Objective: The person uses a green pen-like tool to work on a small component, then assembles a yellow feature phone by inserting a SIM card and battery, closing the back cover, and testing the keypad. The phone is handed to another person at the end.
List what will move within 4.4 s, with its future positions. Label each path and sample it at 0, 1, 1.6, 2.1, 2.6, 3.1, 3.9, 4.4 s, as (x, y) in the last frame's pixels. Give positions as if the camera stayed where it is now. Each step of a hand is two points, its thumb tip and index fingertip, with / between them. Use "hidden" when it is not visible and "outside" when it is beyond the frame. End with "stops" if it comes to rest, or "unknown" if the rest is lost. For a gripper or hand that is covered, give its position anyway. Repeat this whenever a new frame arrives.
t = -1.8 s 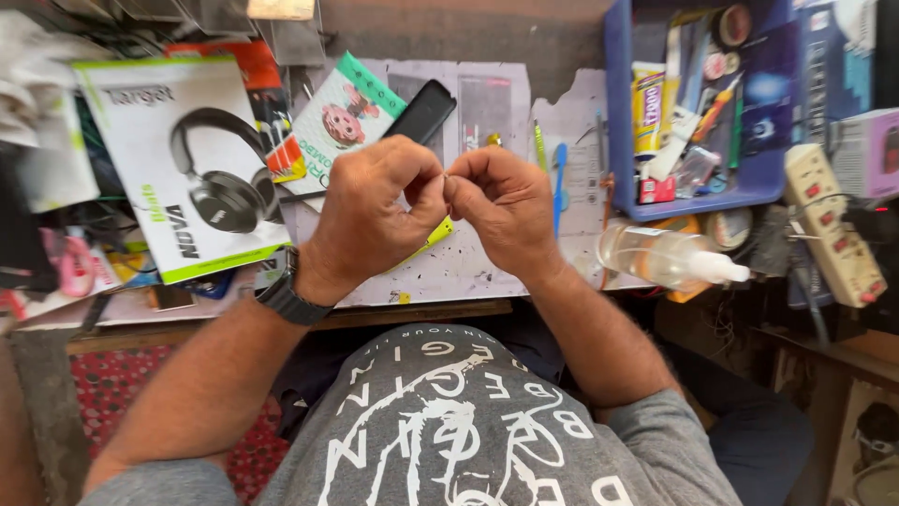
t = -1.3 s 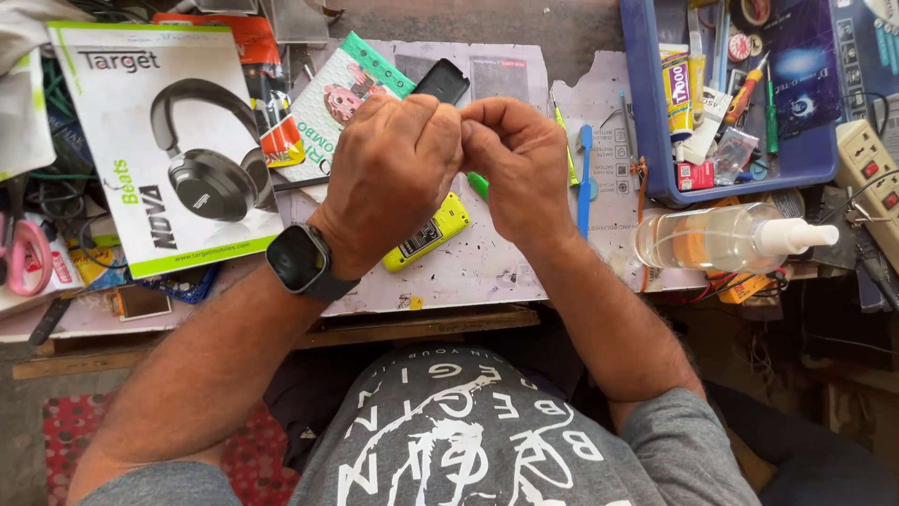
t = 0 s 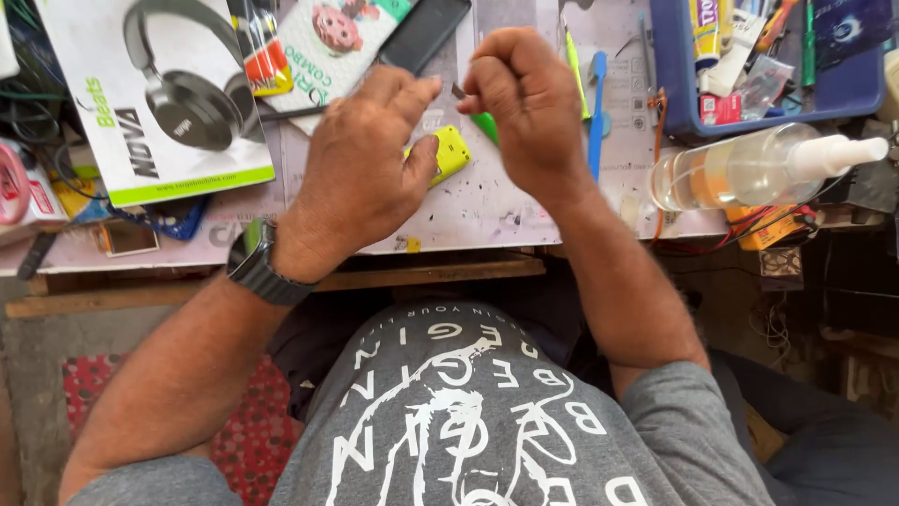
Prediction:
yellow and black feature phone: (433, 160) (434, 145) (437, 116) (424, 121) (417, 120) (419, 121) (435, 120) (427, 115)
black phone battery: hidden hidden hidden (422, 145) (419, 141) (461, 134) (439, 138) (428, 144)
left hand: (435, 154)/(443, 96) (439, 162)/(411, 140) (431, 115)/(447, 83) (425, 113)/(449, 115) (397, 90)/(442, 120) (400, 96)/(455, 115) (429, 114)/(461, 85) (424, 103)/(460, 86)
right hand: (481, 59)/(475, 66) (470, 188)/(464, 192) (451, 144)/(453, 150) (465, 130)/(458, 133) (440, 170)/(443, 165) (497, 128)/(486, 126) (457, 140)/(466, 133) (438, 146)/(447, 136)

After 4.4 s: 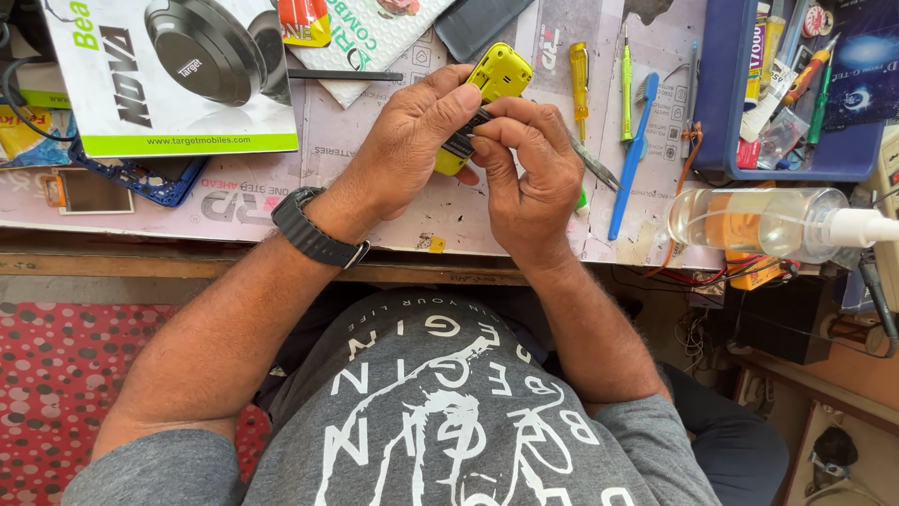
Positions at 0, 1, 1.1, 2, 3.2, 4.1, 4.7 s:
yellow and black feature phone: (478, 107) (469, 119) (468, 119) (477, 120) (486, 118) stops
black phone battery: (465, 136) (462, 151) (461, 151) (466, 154) (481, 149) (478, 138) (477, 133)
left hand: (466, 89)/(500, 75) (466, 117)/(487, 106) (465, 116)/(486, 105) (475, 116)/(494, 118) (487, 119)/(501, 112) (491, 145)/(502, 124) (489, 140)/(504, 114)
right hand: (470, 138)/(482, 129) (500, 130)/(509, 120) (495, 130)/(505, 118) (500, 119)/(523, 64) (509, 133)/(506, 82) (513, 133)/(510, 84) (511, 138)/(503, 89)

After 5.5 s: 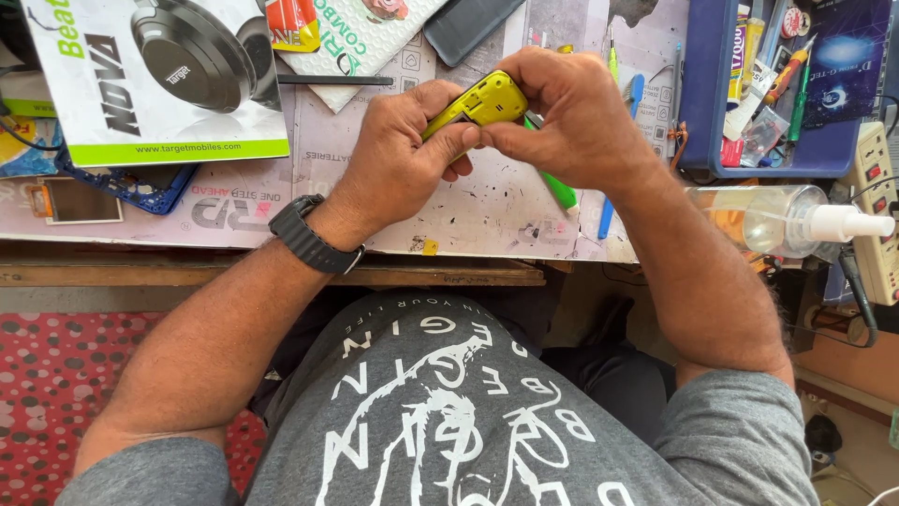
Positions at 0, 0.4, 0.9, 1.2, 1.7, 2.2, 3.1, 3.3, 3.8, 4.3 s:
yellow and black feature phone: (472, 115) (473, 113) (463, 108) (452, 106) (355, 35) (400, 49) (428, 69) (434, 69) stops
black phone battery: (467, 128) (466, 125) (457, 119) (445, 117) (366, 57) (407, 69) hidden hidden hidden hidden
black phone back cover: (472, 22) (472, 22) (472, 22) (472, 22) (457, 25) (488, 63) (495, 55) stops
left hand: (483, 128)/(488, 114) (472, 135)/(486, 98) (467, 124)/(476, 94) (460, 115)/(466, 96) (332, 20)/outside (355, 22)/(417, 20) (435, 81)/(432, 40) (432, 78)/(434, 38) (434, 92)/(436, 46) (437, 90)/(441, 52)
right hand: (484, 133)/(494, 97) (496, 124)/(492, 74) (480, 109)/(472, 71) (469, 105)/(463, 63) (504, 11)/outside (510, 65)/(495, 56) (464, 105)/(456, 93) (466, 100)/(457, 90) (467, 102)/(460, 89) (473, 102)/(468, 87)

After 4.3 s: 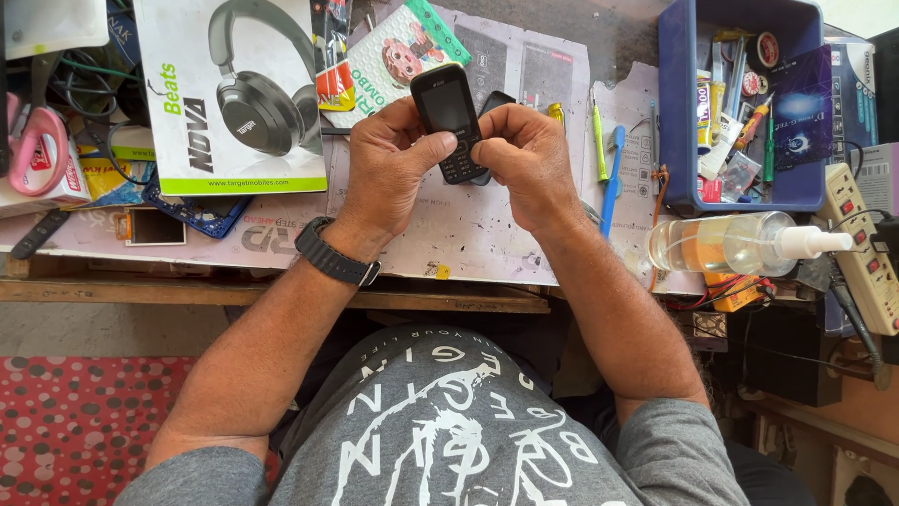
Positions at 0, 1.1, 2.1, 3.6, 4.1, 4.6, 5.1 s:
yellow and black feature phone: (451, 124) (463, 126) (463, 127) (467, 131) (468, 131) (443, 130) (437, 131)
left hand: (449, 141)/(452, 111) (455, 143)/(458, 108) (449, 142)/(457, 108) (455, 148)/(462, 111) (456, 149)/(461, 109) (416, 106)/(455, 83) (391, 98)/(458, 79)
right hand: (480, 152)/(475, 139) (491, 148)/(490, 145) (497, 155)/(487, 147) (498, 157)/(491, 153) (499, 159)/(493, 154) (441, 178)/(458, 146) (439, 183)/(460, 147)

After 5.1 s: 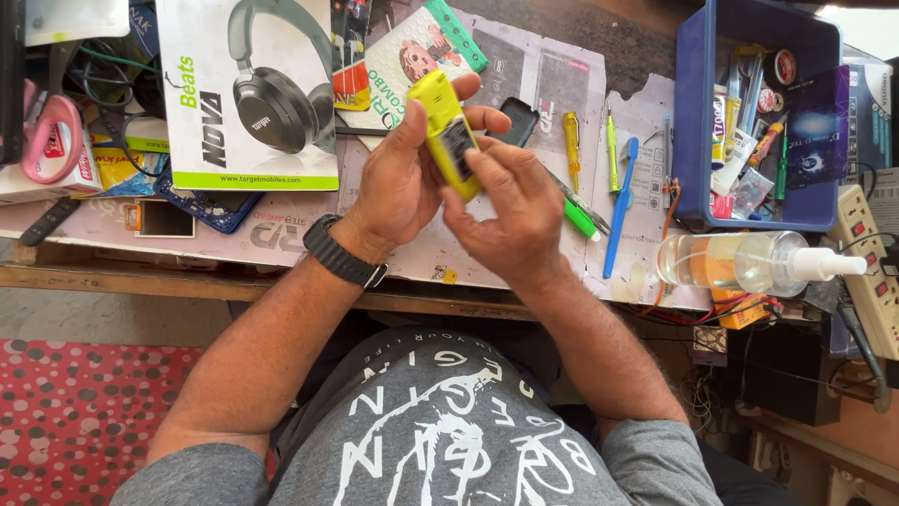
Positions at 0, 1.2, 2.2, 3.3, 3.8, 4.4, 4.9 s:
yellow and black feature phone: (449, 135) (476, 136) (477, 144) stops
left hand: (406, 100)/(473, 83) (476, 154)/(475, 118) (471, 163)/(476, 120) (472, 163)/(479, 121) (473, 163)/(479, 123) (474, 164)/(482, 126) (468, 160)/(478, 122)
right hand: (449, 187)/(473, 151) (496, 167)/(496, 160) (498, 170)/(499, 167) (498, 172)/(502, 169) (501, 171)/(504, 168) (501, 171)/(506, 169) (500, 176)/(497, 163)

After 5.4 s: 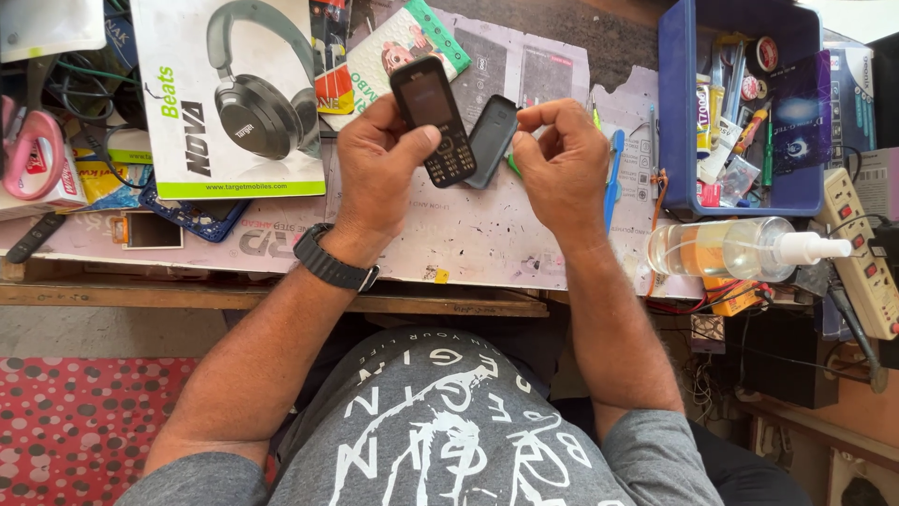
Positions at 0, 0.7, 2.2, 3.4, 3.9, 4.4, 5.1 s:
yellow and black feature phone: (433, 122) (441, 124) (406, 131) (414, 136) (431, 142) (481, 177) (470, 171)
black phone back cover: (489, 141) (489, 118) (464, 134) (429, 129) (435, 144) (478, 184) (468, 184)
left hand: (434, 136)/(438, 103) (437, 135)/(438, 94) (411, 113)/(441, 86) (384, 95)/(455, 96) (425, 126)/(441, 86) (451, 187)/(454, 153) (432, 140)/(452, 145)
right hand: (522, 135)/(523, 123) (490, 122)/(513, 74) (449, 188)/(482, 114) (407, 175)/(430, 114) (462, 169)/(454, 162) (510, 204)/(508, 171) (484, 195)/(494, 159)

